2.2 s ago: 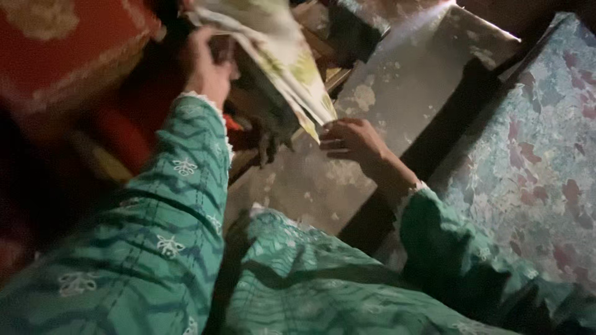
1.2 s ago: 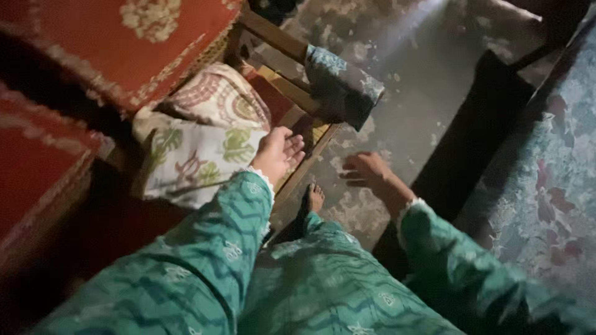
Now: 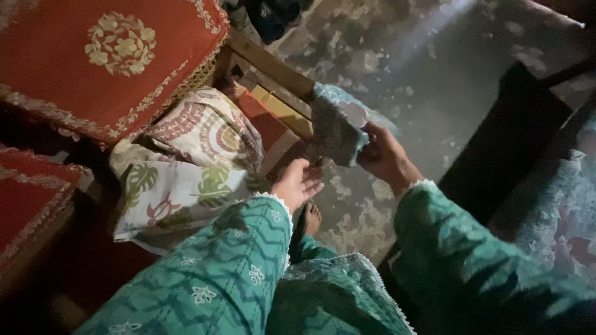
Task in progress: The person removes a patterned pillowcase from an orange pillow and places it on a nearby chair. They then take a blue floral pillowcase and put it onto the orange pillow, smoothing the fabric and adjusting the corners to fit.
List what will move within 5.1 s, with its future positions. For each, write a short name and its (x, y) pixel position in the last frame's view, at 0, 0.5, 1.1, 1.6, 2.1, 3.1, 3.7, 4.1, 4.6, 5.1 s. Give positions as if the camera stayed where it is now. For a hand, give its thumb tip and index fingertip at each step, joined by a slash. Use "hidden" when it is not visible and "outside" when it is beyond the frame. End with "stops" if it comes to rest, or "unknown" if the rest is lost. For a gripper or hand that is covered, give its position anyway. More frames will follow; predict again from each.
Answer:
blue floral pillowcase: (343, 124) (317, 195) (300, 293) outside outside outside outside outside outside outside
left hand: (304, 164)/(306, 165) (291, 206)/(296, 173) (310, 220)/(318, 226) outside outside outside/(300, 328) outside outside outside outside
right hand: (369, 126)/(360, 131) (353, 194)/(358, 206) (339, 292)/(326, 285) outside outside outside outside outside outside outside

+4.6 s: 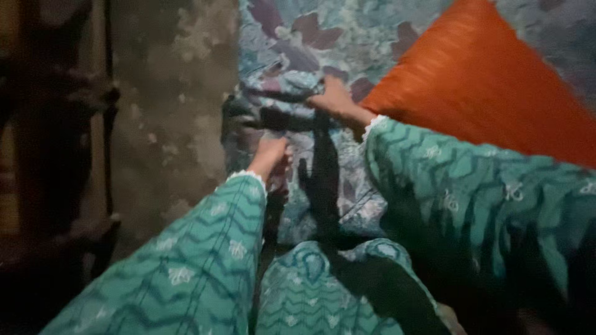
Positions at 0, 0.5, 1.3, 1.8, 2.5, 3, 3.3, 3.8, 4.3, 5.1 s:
blue floral pillowcase: (298, 149) (294, 160) (262, 52) (249, 42) (291, 71) (289, 60) (289, 58) (272, 61) (257, 79) (268, 88)
orange striped pillow: (484, 102) (484, 102) (484, 102) (484, 102) (484, 102) (484, 102) (489, 57) (501, 59) (535, 84) outside
left hand: (287, 140)/(288, 148) (287, 110)/(279, 121) (252, 65)/(251, 66) (271, 131)/(275, 133) (313, 128)/(300, 117) (305, 104)/(294, 109) (311, 104)/(297, 110) (302, 96)/(291, 97) (296, 86)/(293, 89) (319, 118)/(310, 103)
right hand: (310, 99)/(324, 80) (297, 139)/(297, 116) (285, 75)/(296, 58) (316, 116)/(311, 100) (315, 116)/(316, 108) (372, 112)/(370, 93) (368, 105)/(370, 104) (370, 104)/(371, 93) (362, 150)/(362, 143) (347, 138)/(349, 132)

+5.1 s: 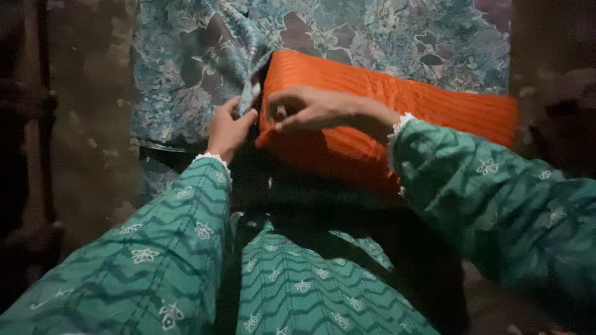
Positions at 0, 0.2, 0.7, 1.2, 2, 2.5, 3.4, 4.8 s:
blue floral pillowcase: (196, 82) (183, 88) (199, 96) (193, 93) (193, 96) (189, 105) (179, 110) (190, 121)
orange striped pillow: hidden (369, 132) (364, 189) (341, 185) (380, 141) (379, 160) (397, 192) (398, 202)
left hand: (255, 111)/(245, 96) (242, 100)/(235, 90) (254, 132)/(242, 114) (256, 125)/(245, 120) (271, 137)/(258, 134) (267, 137)/(252, 126) (269, 108)/(262, 106) (250, 193)/(239, 191)
right hand: (278, 130)/(280, 124) (276, 154)/(274, 144) (274, 104)/(276, 99) (272, 88)/(269, 85) (291, 111)/(291, 108) (300, 105)/(319, 85) (282, 143)/(293, 128) (290, 176)/(280, 151)

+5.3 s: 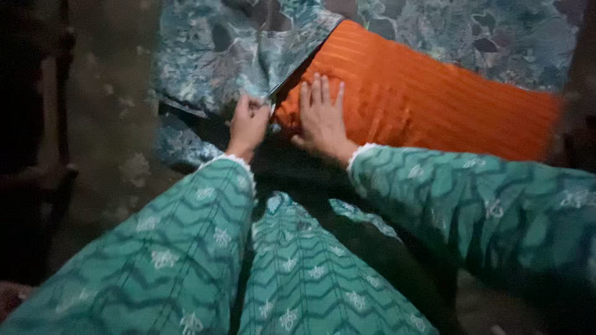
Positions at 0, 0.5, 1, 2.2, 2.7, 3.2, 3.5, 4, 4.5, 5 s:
blue floral pillowcase: (233, 58) (215, 54) (216, 47) (225, 32) (240, 36) (233, 46) (224, 55) (214, 52) (207, 53) (226, 60)
orange striped pillow: (410, 102) (405, 101) (410, 90) (414, 84) (428, 87) (425, 104) (418, 111) (403, 130) (401, 135) (418, 141)
left hand: (267, 109)/(259, 106) (233, 106)/(219, 98) (280, 103)/(273, 93) (289, 59)/(281, 49) (339, 78)/(336, 60) (304, 117)/(289, 103) (298, 91)/(279, 65) (288, 67)/(284, 47) (299, 55)/(292, 36) (335, 70)/(330, 70)
right hand: (296, 138)/(308, 82) (320, 68)/(330, 41) (316, 69)/(328, 40) (317, 115)/(326, 46) (331, 86)/(341, 58) (317, 104)/(317, 90) (335, 73)/(337, 61) (337, 86)/(373, 57) (318, 84)/(337, 69) (339, 93)/(349, 82)

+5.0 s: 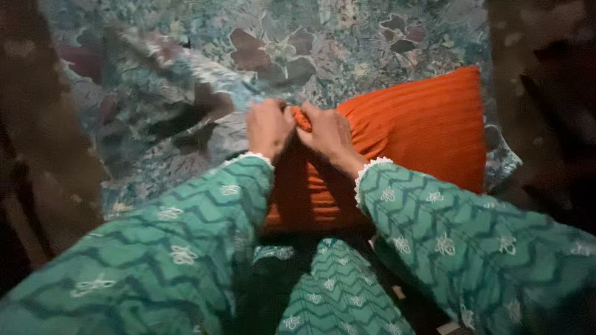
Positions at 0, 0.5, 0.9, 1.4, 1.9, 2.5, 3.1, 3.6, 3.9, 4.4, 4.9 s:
blue floral pillowcase: (182, 126) (192, 119) (181, 105) (167, 105) (195, 125) (193, 122) (195, 122) (198, 122) (202, 131) (195, 145) (135, 146)
orange striped pillow: (382, 149) (384, 133) (371, 119) (359, 115) (372, 123) (372, 122) (375, 114) (379, 116) (385, 121) (364, 167) (329, 180)
left hand: (287, 105)/(283, 105) (272, 133)/(269, 104) (228, 166)/(211, 165) (222, 128)/(220, 131) (260, 156)/(245, 153) (279, 170)/(269, 168) (282, 138)/(271, 141) (269, 148)/(271, 148) (224, 170)/(237, 173) (175, 200)/(144, 194) (39, 135)/(9, 157)
right hand: (296, 125)/(303, 112) (291, 113)/(302, 88) (281, 178)/(274, 123) (264, 183)/(264, 135) (284, 158)/(272, 141) (282, 150)/(283, 139) (292, 165)/(277, 112) (279, 158)/(262, 126) (281, 162)/(271, 143) (280, 163)/(276, 156) (268, 140)/(266, 134)

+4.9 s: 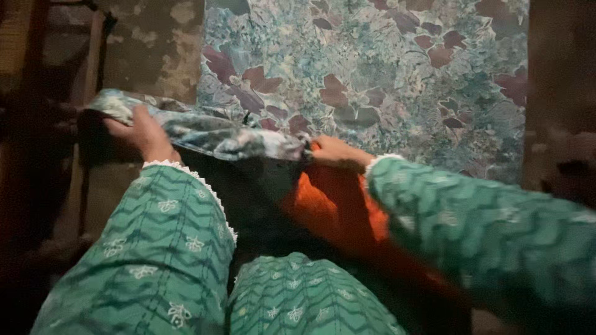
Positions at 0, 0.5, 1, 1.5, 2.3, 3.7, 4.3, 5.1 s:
blue floral pillowcase: (200, 135) (227, 101) (231, 88) (227, 85) (229, 89) (255, 113) (243, 97) (251, 119)
orange striped pillow: (349, 209) (350, 162) (392, 111) (388, 108) (384, 116) (388, 151) (367, 184) (376, 196)
left hand: (135, 107)/(103, 118) (238, 77)/(212, 65) (286, 149)/(270, 132) (296, 120)/(279, 116) (306, 115)/(269, 113) (320, 166)/(304, 166) (313, 115)/(307, 98) (345, 133)/(337, 128)
right hand: (307, 160)/(305, 155) (347, 106)/(362, 98) (348, 117)/(360, 94) (348, 146)/(354, 156) (343, 146)/(347, 150) (345, 121)/(350, 122) (348, 126)/(361, 132) (347, 117)/(343, 119)

